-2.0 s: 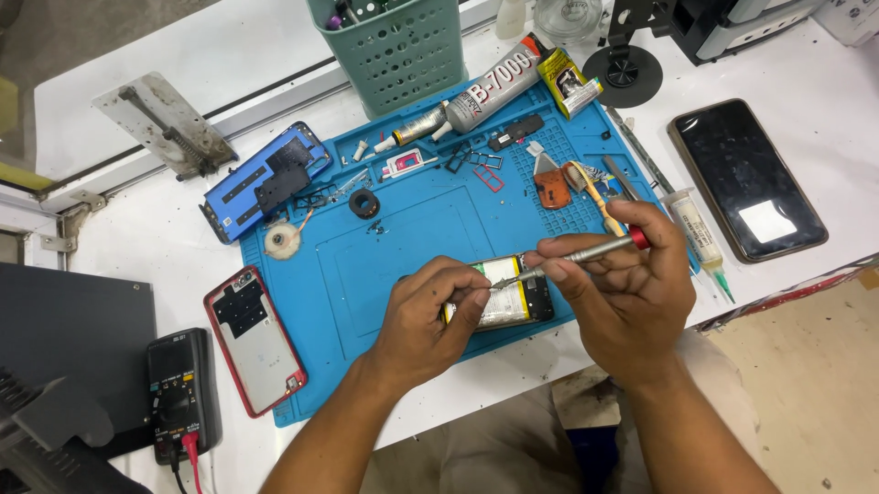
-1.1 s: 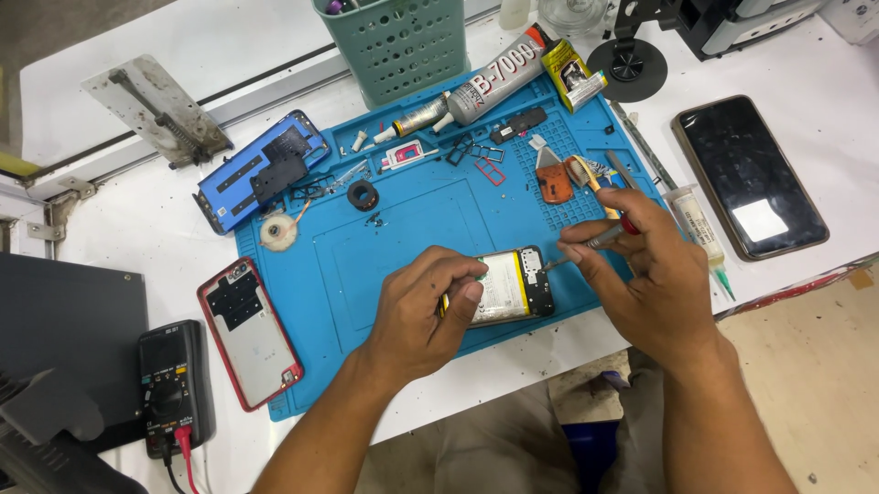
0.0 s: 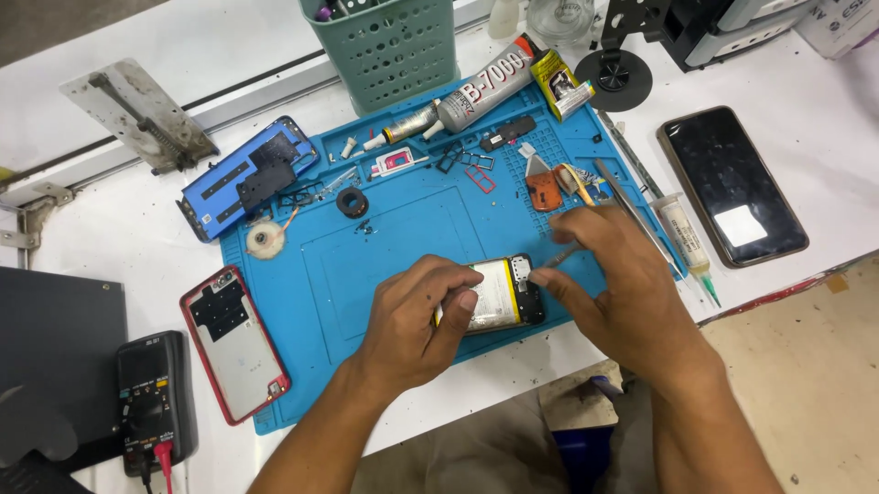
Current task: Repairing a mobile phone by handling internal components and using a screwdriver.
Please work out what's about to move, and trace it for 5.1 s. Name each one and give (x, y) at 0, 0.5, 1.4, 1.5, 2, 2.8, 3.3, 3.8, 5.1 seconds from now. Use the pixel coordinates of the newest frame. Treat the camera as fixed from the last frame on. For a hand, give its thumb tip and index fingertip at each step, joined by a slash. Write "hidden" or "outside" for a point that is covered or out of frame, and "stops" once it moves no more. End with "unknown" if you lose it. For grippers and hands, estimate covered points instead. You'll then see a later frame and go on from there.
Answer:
silver precision screwdriver with red cap: (562, 255) (538, 250) (554, 233) (547, 239) (559, 238) (575, 248) (569, 261) (570, 258) (561, 265)
left hand: (473, 293)/(479, 279) (467, 290)/(471, 278) (466, 287)/(469, 274) (466, 288)/(469, 276) (468, 290)/(471, 276) (482, 299)/(480, 285) (489, 319)/(493, 308) (493, 315)/(493, 308) (471, 304)/(478, 312)
right hand: (545, 271)/(559, 222) (546, 267)/(520, 217) (525, 266)/(538, 204) (540, 260)/(535, 203) (533, 266)/(547, 200) (568, 267)/(602, 194) (566, 284)/(597, 199) (565, 278)/(603, 195) (560, 282)/(599, 205)

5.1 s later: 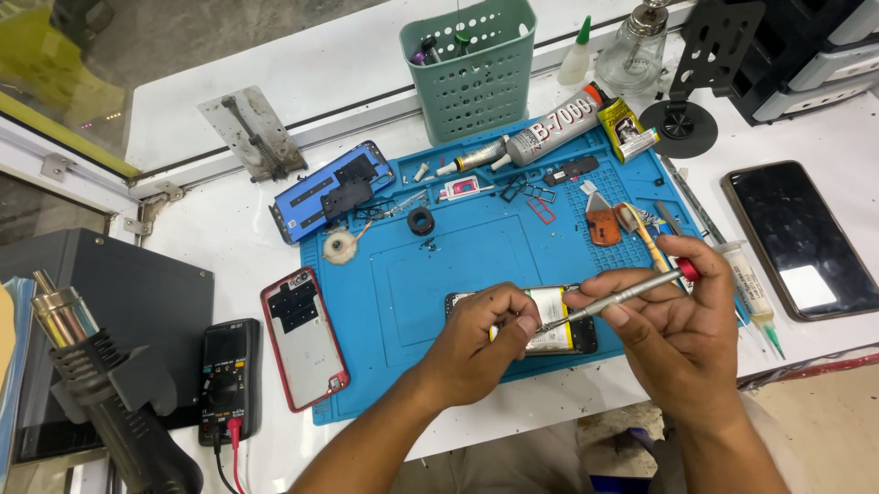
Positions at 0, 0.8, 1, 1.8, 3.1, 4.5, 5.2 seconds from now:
silver precision screwdriver with red cap: (618, 296) (633, 291) (634, 291) (632, 295) (635, 302) (643, 272) (641, 273)
left hand: (527, 325)/(533, 333) (532, 324)/(539, 323) (532, 324)/(538, 323) (534, 327)/(539, 327) (544, 333)/(547, 331) (524, 314)/(537, 308) (522, 315)/(537, 307)
right hand: (616, 313)/(660, 243) (629, 311)/(687, 247) (626, 312)/(688, 247) (621, 312)/(681, 253) (618, 319)/(673, 255) (631, 285)/(670, 237) (627, 285)/(665, 238)

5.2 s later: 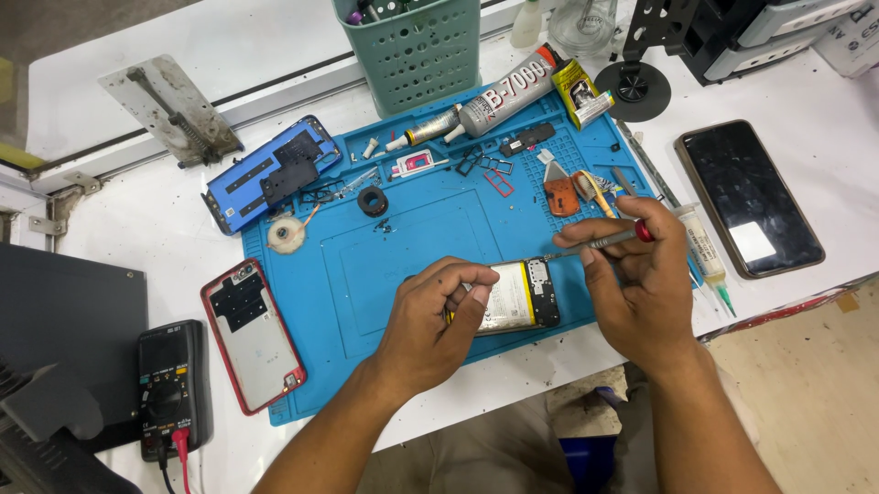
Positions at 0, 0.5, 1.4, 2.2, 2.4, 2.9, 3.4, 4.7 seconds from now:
silver precision screwdriver with red cap: (599, 243) (595, 242) (577, 221) (572, 224) (580, 219) (587, 232) (577, 257) (586, 272)
left hand: (480, 295)/(496, 285) (480, 294)/(495, 285) (478, 293)/(492, 285) (476, 291)/(489, 281) (476, 291)/(490, 282) (481, 295)/(489, 281) (494, 305)/(499, 294) (483, 294)/(493, 312)
right hand: (586, 256)/(621, 206) (582, 255)/(615, 200) (545, 239)/(562, 189) (559, 238)/(567, 183) (552, 239)/(573, 190) (574, 251)/(598, 183) (573, 271)/(616, 201) (571, 289)/(630, 226)

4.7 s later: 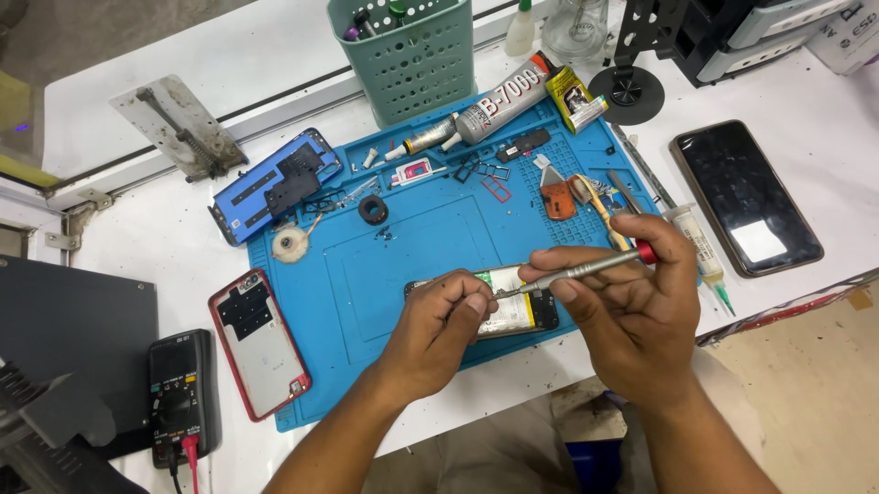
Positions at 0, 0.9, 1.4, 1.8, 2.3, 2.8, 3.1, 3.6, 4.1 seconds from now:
silver precision screwdriver with red cap: (577, 272) (578, 273) (597, 283) (590, 281) (584, 281) (576, 286) (588, 282) (574, 287) (577, 287)
left hand: (479, 296)/(489, 314) (467, 293)/(491, 300) (459, 284)/(481, 288) (457, 285)/(479, 287) (456, 285)/(477, 288) (454, 284)/(477, 286) (456, 285)/(478, 285) (457, 285)/(478, 287) (463, 290)/(481, 288)
right hand: (563, 290)/(617, 226) (567, 290)/(616, 222) (589, 302)/(595, 236) (580, 305)/(582, 238) (577, 307)/(576, 240) (554, 313)/(560, 257) (557, 309)/(571, 257) (551, 313)/(562, 263) (563, 317)/(565, 252)

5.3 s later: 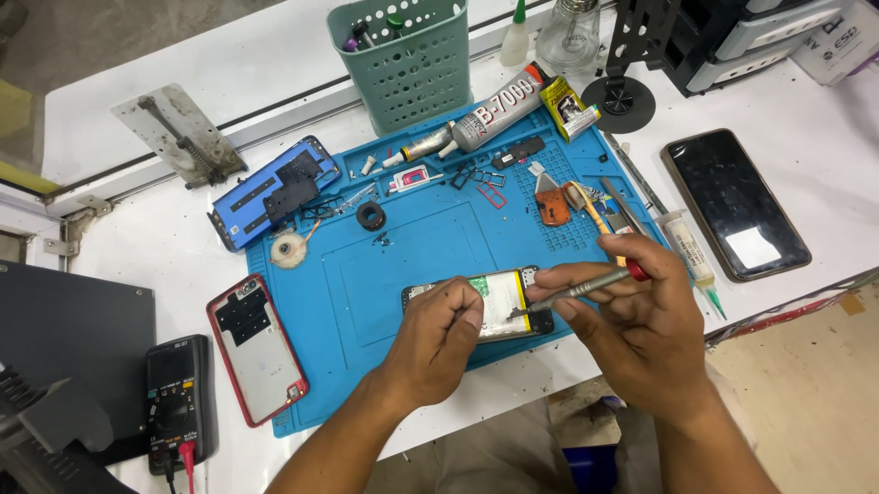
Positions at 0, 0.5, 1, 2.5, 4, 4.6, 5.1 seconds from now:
silver precision screwdriver with red cap: (580, 290) (595, 279) (588, 284) (571, 291) (606, 272) (644, 258) (572, 265)
opened phone with exposed battery: (478, 307) (478, 307) (478, 307) (479, 310) (487, 310) (522, 296) (515, 300)
left hand: (476, 317)/(476, 328) (493, 310)/(503, 311) (495, 312)/(503, 318) (473, 297)/(492, 294) (468, 357)/(455, 276) (504, 345)/(488, 266) (502, 309)/(498, 290)
right hand: (565, 308)/(604, 245) (583, 294)/(642, 235) (571, 301)/(626, 237) (559, 318)/(562, 265) (591, 293)/(609, 229) (621, 271)/(697, 204) (559, 278)/(616, 206)

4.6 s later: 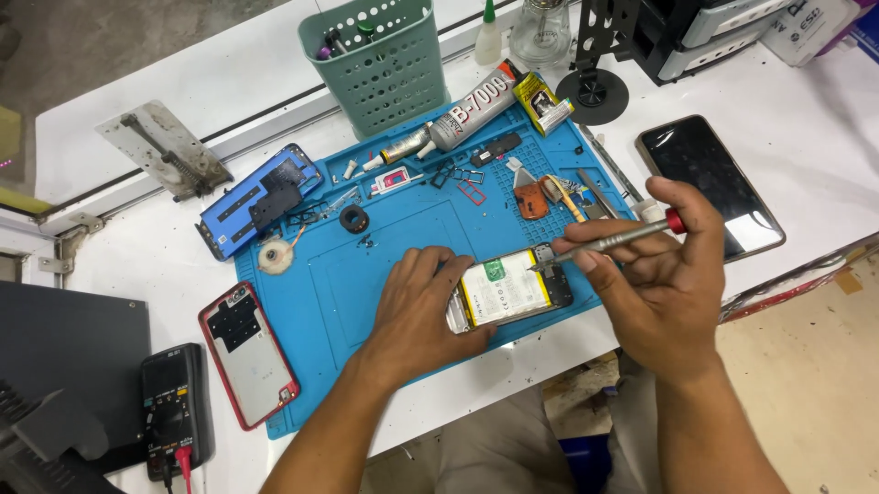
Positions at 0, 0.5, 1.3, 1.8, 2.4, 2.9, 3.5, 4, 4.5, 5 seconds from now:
silver precision screwdriver with red cap: (607, 243) (540, 253) (540, 254) (546, 258) (543, 261) (536, 270) (494, 293) (490, 292) (475, 305) (466, 305)
left hand: (487, 337)/(468, 260) (476, 300)/(472, 282) (461, 291)/(470, 291) (447, 284)/(464, 296) (449, 287)/(463, 303) (454, 290)/(462, 299) (451, 323)/(441, 271) (453, 327)/(442, 270) (449, 325)/(440, 271) (436, 325)/(436, 272)
right hand: (588, 257)/(652, 186) (529, 267)/(578, 193) (527, 272)/(577, 198) (531, 271)/(592, 204) (527, 275)/(585, 208) (517, 282)/(572, 228) (489, 317)/(492, 252) (486, 314)/(485, 252) (471, 331)/(466, 285) (467, 326)/(458, 276)

